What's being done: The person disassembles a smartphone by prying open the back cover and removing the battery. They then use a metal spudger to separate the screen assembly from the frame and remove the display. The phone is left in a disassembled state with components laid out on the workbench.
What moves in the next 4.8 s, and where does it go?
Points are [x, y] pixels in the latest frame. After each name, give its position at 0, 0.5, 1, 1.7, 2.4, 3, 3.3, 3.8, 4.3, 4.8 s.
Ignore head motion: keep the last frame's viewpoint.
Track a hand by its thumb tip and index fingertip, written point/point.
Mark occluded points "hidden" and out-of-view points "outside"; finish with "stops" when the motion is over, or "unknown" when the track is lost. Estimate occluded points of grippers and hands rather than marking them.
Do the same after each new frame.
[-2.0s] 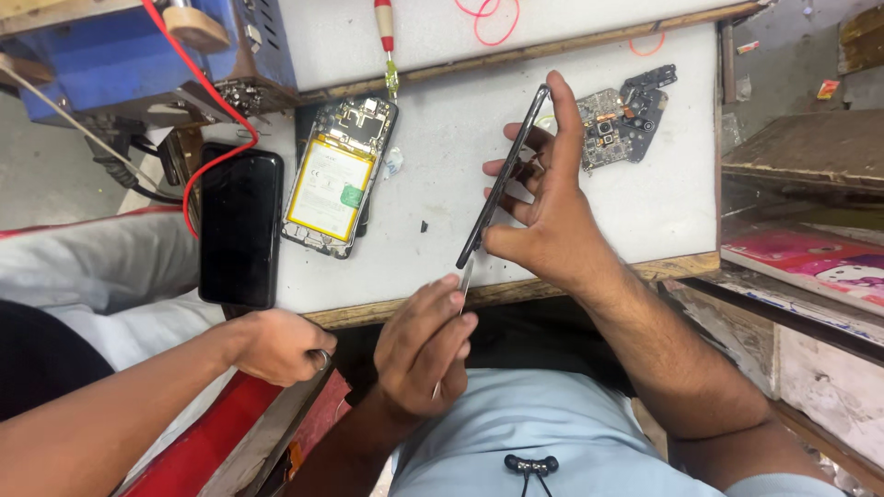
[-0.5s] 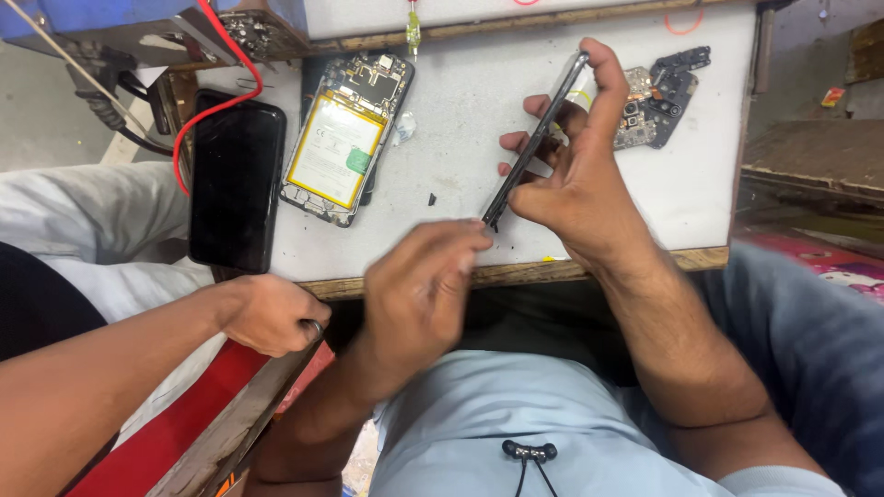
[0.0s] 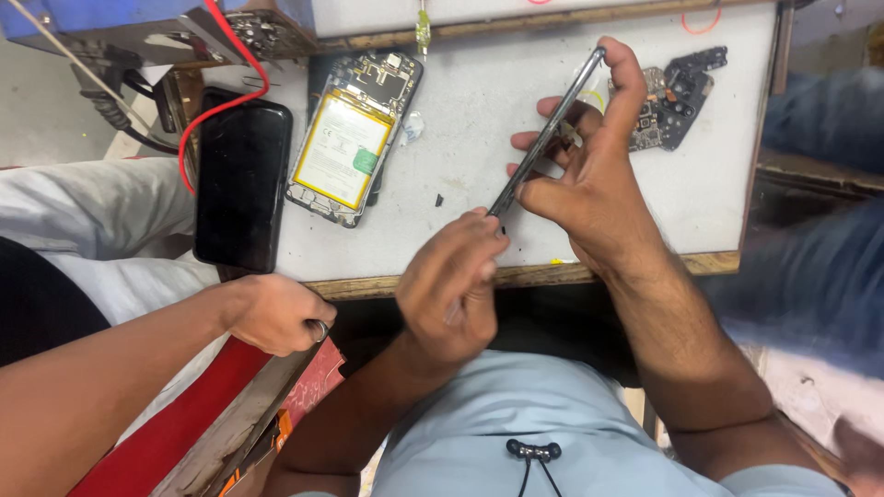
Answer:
black smartphone with silver frame: [543, 138] [537, 144] [547, 142] [539, 141] [539, 172] [545, 174] [537, 173] [553, 180] stops
thin metal spudger: [450, 301] [429, 236] [447, 259] [445, 274] [457, 260] [464, 274] [486, 264] [477, 257] [468, 251] [463, 261]
left hand: [485, 249]/[498, 233] [466, 227]/[485, 218] [477, 233]/[492, 222] [480, 240]/[488, 221] [481, 241]/[472, 226] [499, 257]/[482, 230] [518, 256]/[494, 232] [511, 224]/[503, 221] [497, 231]/[500, 221] [495, 244]/[505, 228]
right hand: [526, 186]/[612, 49] [526, 186]/[611, 51] [529, 184]/[608, 56] [536, 172]/[603, 56] [537, 189]/[617, 97] [539, 190]/[619, 128] [539, 191]/[610, 131] [549, 201]/[616, 130] [552, 203]/[607, 122] [548, 206]/[602, 133]

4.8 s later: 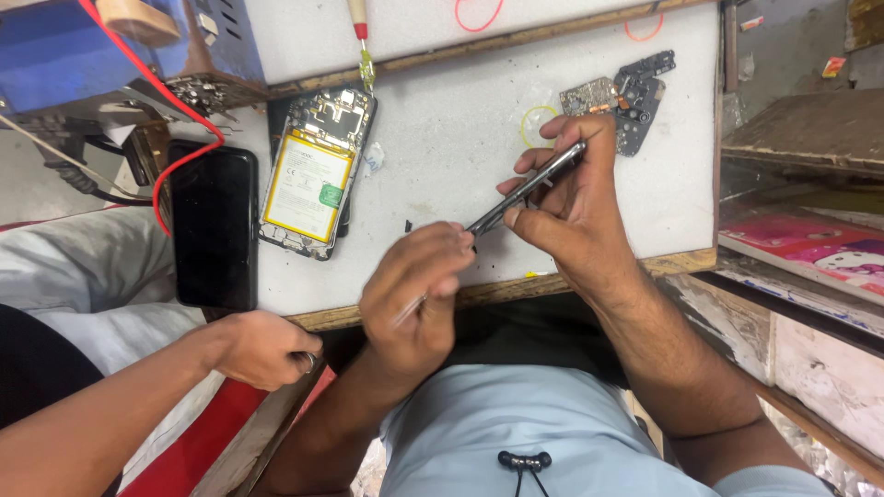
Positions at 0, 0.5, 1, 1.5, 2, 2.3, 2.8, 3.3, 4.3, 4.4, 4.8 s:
thin metal spudger: [425, 290] [446, 299] [461, 300] [431, 214] [454, 283] [430, 225] [471, 293] [435, 213] [418, 242] [414, 246] [439, 322]
left hand: [454, 270]/[465, 251] [479, 262]/[482, 243] [496, 282]/[492, 251] [462, 206]/[479, 213] [484, 255]/[491, 238] [464, 220]/[484, 219] [503, 257]/[509, 235] [469, 214]/[490, 211] [448, 235]/[465, 234] [446, 237]/[463, 233] [477, 286]/[480, 262]
right hand: [514, 219]/[557, 143] [529, 208]/[562, 141] [524, 205]/[559, 138] [529, 211]/[562, 142] [527, 213]/[560, 138] [531, 216]/[560, 138] [539, 208]/[566, 137] [536, 211]/[562, 123] [529, 212]/[558, 113] [520, 214]/[563, 109] [520, 215]/[557, 127]

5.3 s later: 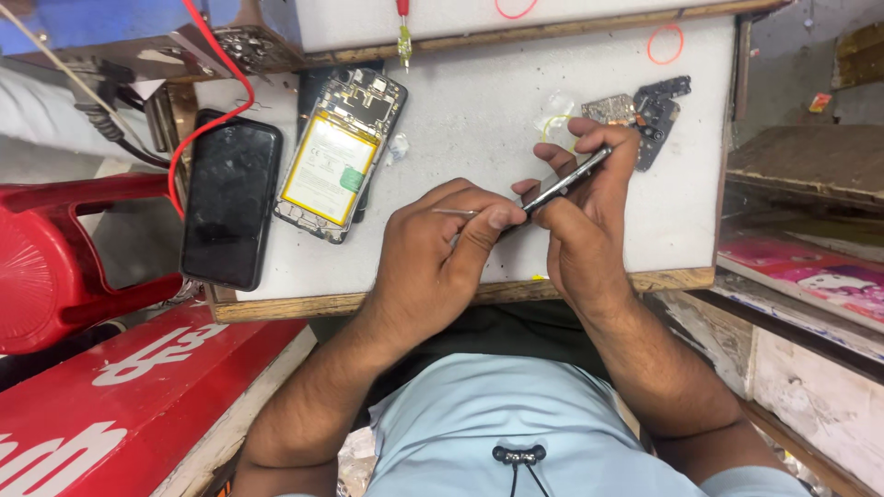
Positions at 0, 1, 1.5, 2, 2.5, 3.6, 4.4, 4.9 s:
black smartphone with silver frame: [547, 196] [537, 195] [541, 193] [543, 186] [547, 195] [533, 206] [529, 211] [523, 210]
thin metal spudger: [472, 213] [477, 314] [451, 219] [472, 296] [485, 218] [446, 266] [401, 213] [401, 213]
left hand: [501, 213]/[514, 217] [500, 274]/[500, 257] [474, 212]/[489, 221] [503, 275]/[503, 249] [502, 215]/[513, 216] [454, 253]/[466, 252] [400, 106]/[372, 69] [400, 70]/outside

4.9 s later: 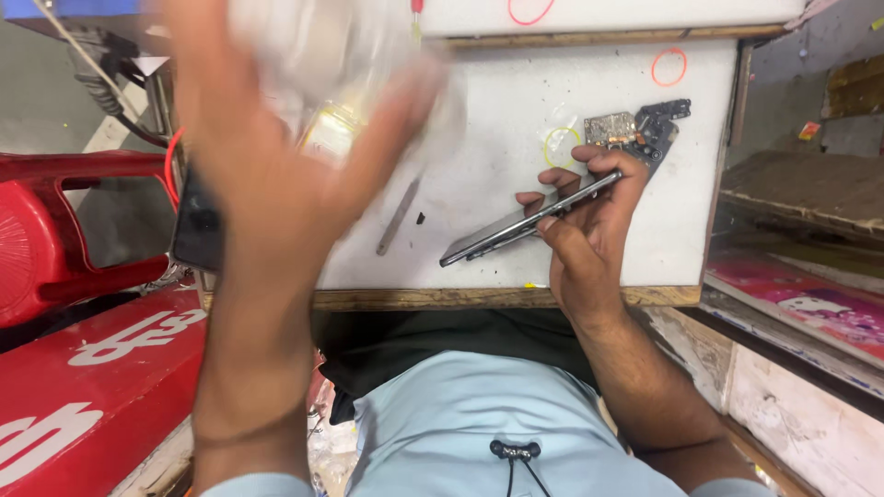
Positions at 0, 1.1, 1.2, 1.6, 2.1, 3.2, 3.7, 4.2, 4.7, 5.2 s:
black smartphone with silver frame: [532, 220] [518, 234] [517, 232] [515, 238] [516, 237] [527, 230] stops
thin metal spudger: [401, 214] [401, 214] [401, 214] [401, 214] [401, 214] [401, 214] [403, 238] [405, 273] [485, 281] [456, 246]
small clear spray bottle: [338, 62] [490, 312] [498, 310] [499, 299] [479, 299] hidden hidden hidden hidden hidden
left hand: [441, 77]/outside [512, 311]/[486, 255] [516, 306]/[492, 250] [517, 292]/[494, 245] [500, 288]/[470, 244] unknown
right hand: [547, 230]/[597, 167] [528, 246]/[585, 194] [529, 245]/[585, 193] [524, 255]/[583, 210] [525, 250]/[585, 210] [539, 243]/[593, 198] [541, 246]/[595, 203] [532, 245]/[584, 198] stops

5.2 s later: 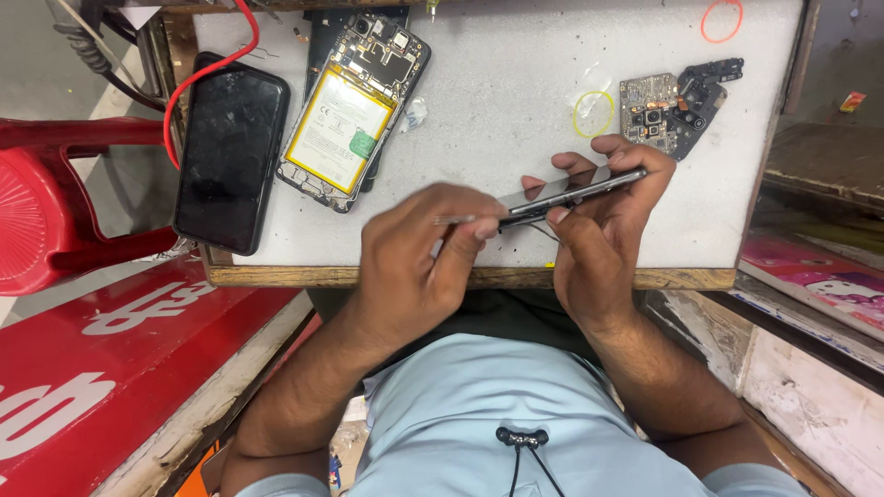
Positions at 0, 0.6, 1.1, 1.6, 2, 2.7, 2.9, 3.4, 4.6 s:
black smartphone with silver frame: [550, 202] [553, 204] [555, 202] [554, 197] [553, 198] [558, 197] [557, 199] [553, 196] [532, 196]
thin metal spudger: [470, 218] [478, 220] [485, 222] [504, 216] [499, 195] [488, 223] [481, 205] [468, 254] [416, 266]
left hand: [489, 216]/[491, 215] [510, 242]/[510, 235] [507, 224]/[505, 215] [520, 218]/[516, 217] [518, 200]/[514, 201] [507, 226]/[503, 224] [503, 205]/[499, 214] [483, 256]/[485, 240] [442, 252]/[446, 240]
right hand: [556, 223]/[616, 167] [563, 214]/[616, 172] [563, 222]/[615, 168] [563, 219]/[616, 161] [560, 218]/[615, 157] [564, 221]/[615, 163] [566, 224]/[615, 160] [552, 212]/[625, 150] [520, 219]/[631, 137]

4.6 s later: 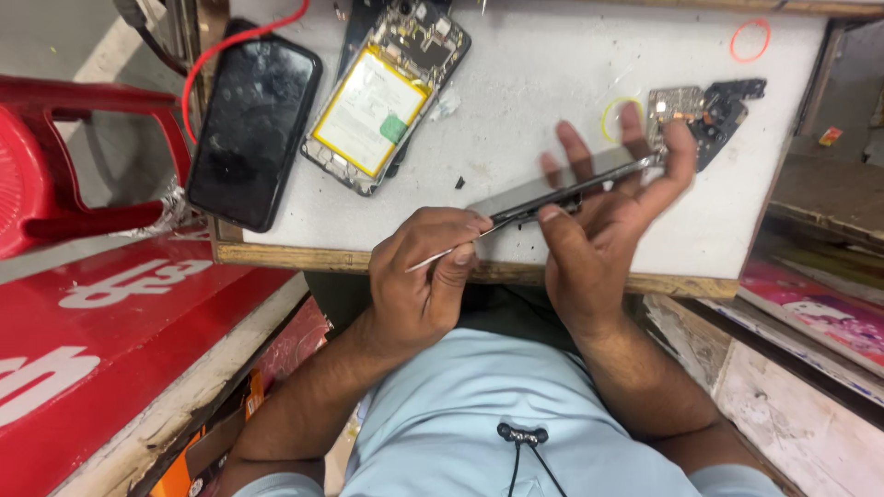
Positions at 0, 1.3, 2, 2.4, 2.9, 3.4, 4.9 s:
black smartphone with silver frame: [559, 193] [573, 188] [574, 182] [569, 187] [571, 179] [567, 172] [571, 179]
thin metal spudger: [449, 251] hidden [459, 228] [458, 255] [458, 218] [446, 201] hidden
left hand: [472, 240]/[476, 229] [491, 258]/[492, 247] [474, 225]/[472, 219] [477, 273]/[466, 264] [476, 223]/[468, 225] [466, 205]/[463, 211] [490, 254]/[493, 233]
right hand: [544, 216]/[664, 143] [562, 214]/[652, 132] [561, 213]/[650, 127] [564, 207]/[654, 129] [561, 210]/[650, 122] [557, 210]/[659, 116] [549, 215]/[657, 124]

